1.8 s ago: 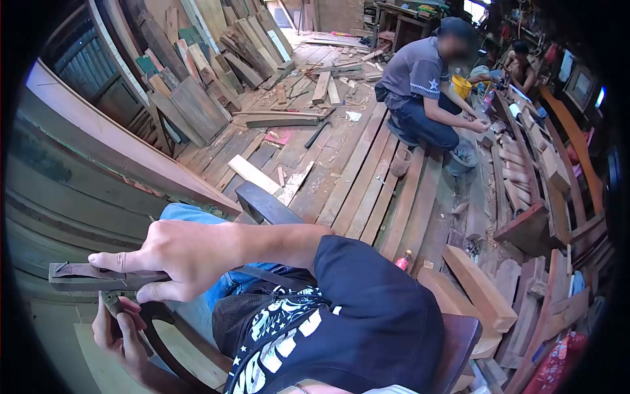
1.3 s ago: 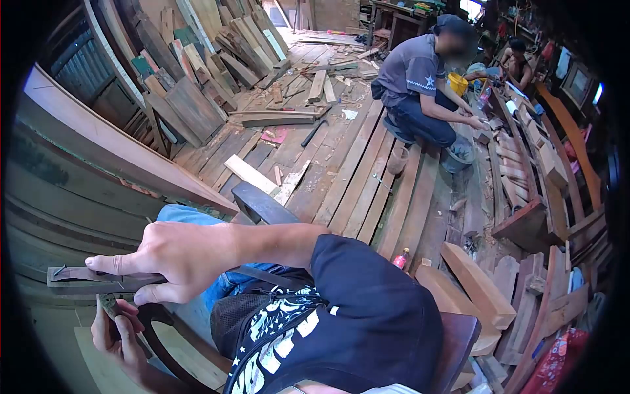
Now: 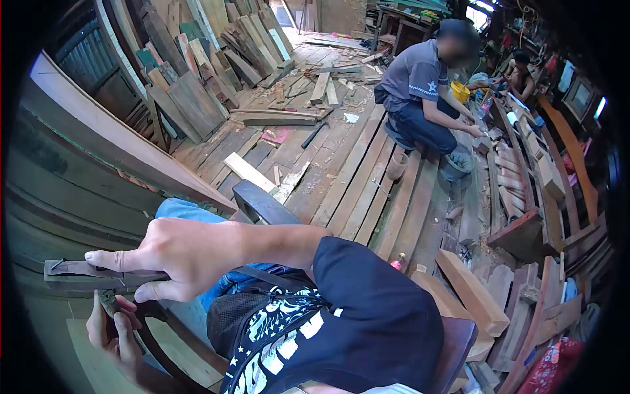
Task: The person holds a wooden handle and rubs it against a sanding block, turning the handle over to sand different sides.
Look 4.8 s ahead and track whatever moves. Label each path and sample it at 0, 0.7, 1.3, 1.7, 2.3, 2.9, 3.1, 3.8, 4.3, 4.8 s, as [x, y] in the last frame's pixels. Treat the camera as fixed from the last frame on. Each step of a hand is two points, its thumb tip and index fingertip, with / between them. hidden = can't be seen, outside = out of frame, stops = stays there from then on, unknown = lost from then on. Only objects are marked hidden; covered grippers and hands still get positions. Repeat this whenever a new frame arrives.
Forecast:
wooden handle: [110, 311] [109, 310] [111, 310] [110, 309] [108, 309] [100, 312] [102, 310] [94, 309] stops
sanding block with sandpaper: [108, 277] [107, 274] [108, 276] [106, 275] [100, 274] [103, 266] [102, 264] [99, 268] [95, 273] [94, 279]
left hand: [117, 312]/[98, 281] [117, 310]/[96, 280] [117, 312]/[95, 281] [117, 310]/[96, 280] [117, 308]/[95, 279] [112, 311]/[82, 283] [115, 310]/[84, 282] [106, 307]/[76, 280] [114, 312]/[86, 287] [111, 313]/[82, 288]
right hand: [149, 305]/[99, 255] [149, 301]/[92, 250] [149, 305]/[98, 254] [149, 301]/[93, 250] [148, 298]/[91, 250] [141, 298]/[101, 250] [139, 299]/[99, 249] [139, 299]/[97, 253] [139, 299]/[88, 254] [138, 301]/[84, 260]

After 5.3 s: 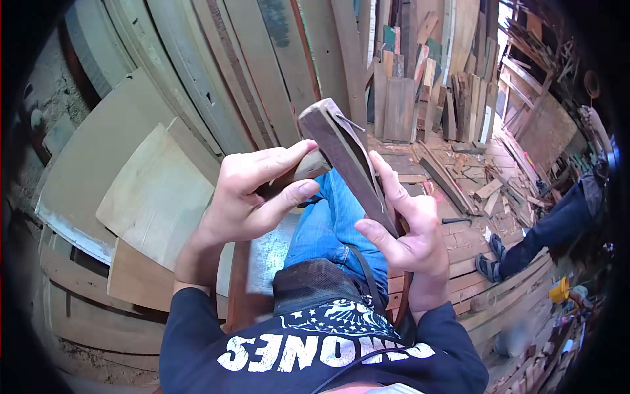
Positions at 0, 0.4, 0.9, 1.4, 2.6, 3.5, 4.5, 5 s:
wooden handle: [300, 172] [305, 176] [297, 163] [298, 159] [274, 263] [268, 257] [264, 248] [266, 249]
sanding block with sandpaper: [350, 167] [356, 166] [383, 154] [348, 161] [295, 255] [285, 247] [407, 284] [402, 294]
left hand: [312, 190]/[312, 146] [313, 194]/[320, 146] [312, 179]/[314, 133] [311, 174]/[307, 138] [285, 269]/[296, 255] [278, 261]/[288, 247] [281, 252]/[264, 259] [284, 255]/[267, 261]
right hand: [362, 227]/[372, 155] [358, 223]/[371, 157] [371, 216]/[392, 150] [355, 212]/[363, 149] [312, 281]/[301, 246] [303, 274]/[291, 238] [413, 332]/[387, 315] [368, 334]/[369, 322]

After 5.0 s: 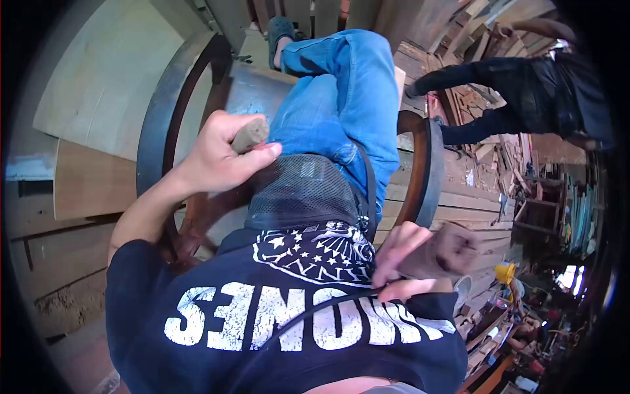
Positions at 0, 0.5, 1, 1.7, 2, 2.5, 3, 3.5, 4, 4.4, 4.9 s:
wooden handle: [249, 137] [257, 146] [256, 136] [254, 139] [244, 125] [254, 130] [258, 127] [263, 134] [250, 120] [262, 122] [267, 131]
sanding block with sandpaper: [435, 255] [345, 192] [288, 135] [297, 125] [300, 124] [297, 129] [288, 128] [286, 126] [298, 119] [287, 125] [287, 123]
left hand: [277, 149]/[248, 156] [282, 159]/[260, 161] [271, 149]/[281, 131] [270, 153]/[261, 152] [268, 136]/[261, 128] [267, 138]/[260, 141] [264, 138]/[258, 130] [268, 145]/[264, 133] [258, 131]/[254, 125] [259, 136]/[262, 116] [266, 144]/[259, 124]
right hand: [379, 295]/[384, 278] [346, 267]/[330, 234] [303, 178]/[297, 120] [306, 172]/[306, 116] [303, 173]/[306, 119] [302, 175]/[300, 124] [299, 173]/[287, 124] [297, 171]/[287, 120] [295, 177]/[313, 111] [290, 178]/[307, 112] [292, 175]/[306, 111]

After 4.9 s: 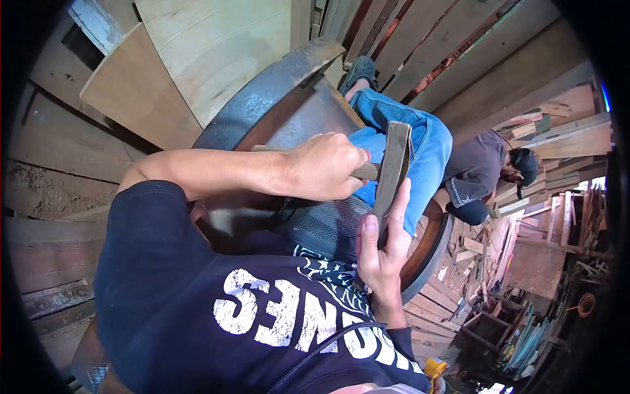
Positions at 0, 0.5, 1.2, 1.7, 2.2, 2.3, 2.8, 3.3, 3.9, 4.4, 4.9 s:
wooden handle: [361, 170] [363, 170] [363, 162] [362, 159] [363, 161] [362, 164] [362, 159] [361, 162] [363, 166] [361, 164] [362, 158]
left hand: [356, 181]/[356, 160] [358, 182]/[358, 167] [365, 174]/[357, 167] [365, 171]/[359, 162] [364, 176]/[358, 167] [363, 177]/[358, 169] [362, 174]/[356, 165] [360, 177]/[356, 165] [362, 179]/[358, 165] [361, 179]/[355, 166] [364, 170]/[357, 161]

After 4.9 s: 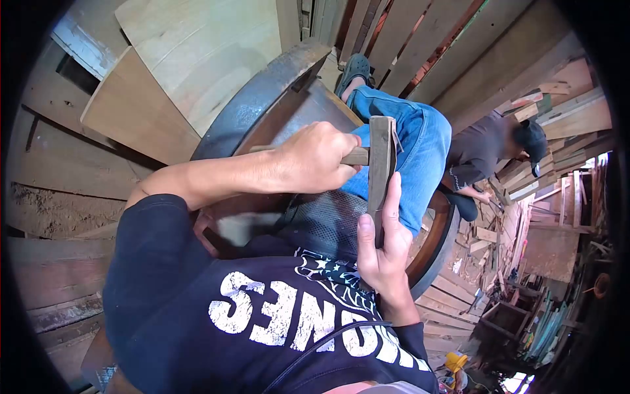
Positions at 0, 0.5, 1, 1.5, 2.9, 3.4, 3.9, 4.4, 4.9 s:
wooden handle: [352, 156] [354, 154] [355, 156] [354, 154] [366, 152] [353, 163] [350, 161] [352, 161] [349, 155]
sanding block with sandpaper: [380, 175] [382, 176] [384, 172] [384, 168] [397, 170] [396, 175] [388, 180] [387, 176] [388, 182]
left hand: [356, 168]/[349, 159] [353, 166]/[357, 154] [359, 168]/[353, 160] [355, 164]/[353, 158] [370, 171]/[373, 142] [359, 175]/[351, 171] [352, 171]/[351, 163] [352, 171]/[350, 160] [351, 166]/[351, 150]
right hand: [364, 217]/[390, 176] [365, 218]/[391, 178] [366, 215]/[393, 172] [368, 213]/[395, 168] [384, 214]/[418, 168] [384, 220]/[413, 173] [377, 225]/[398, 182] [374, 221]/[397, 176] [374, 227]/[394, 184]

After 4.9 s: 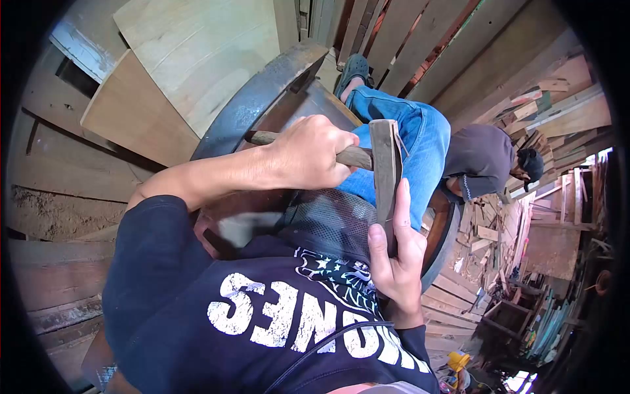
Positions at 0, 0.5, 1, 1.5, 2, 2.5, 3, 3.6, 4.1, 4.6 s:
wooden handle: [348, 156] [349, 162] [349, 160] [349, 157] [349, 165] [349, 163] [367, 169] [366, 156] [369, 166] [369, 159]
sanding block with sandpaper: [386, 182] [386, 174] [385, 175] [384, 183] [385, 174] [385, 172] [405, 173] [407, 187] stops
left hand: [350, 166]/[350, 151] [341, 168]/[349, 153] [348, 171]/[349, 153] [349, 167]/[349, 152] [348, 172]/[348, 155] [348, 174]/[346, 160] [372, 186]/[367, 162] [374, 176]/[372, 151] [373, 184]/[372, 153] [371, 177]/[371, 149]
right hand: [372, 227]/[392, 184] [373, 218]/[394, 175] [372, 222]/[393, 175] [375, 227]/[396, 181] [374, 217]/[399, 171] [374, 214]/[396, 168] [393, 210]/[421, 165] [392, 228]/[417, 185] [387, 224]/[413, 181] [390, 226]/[420, 182]

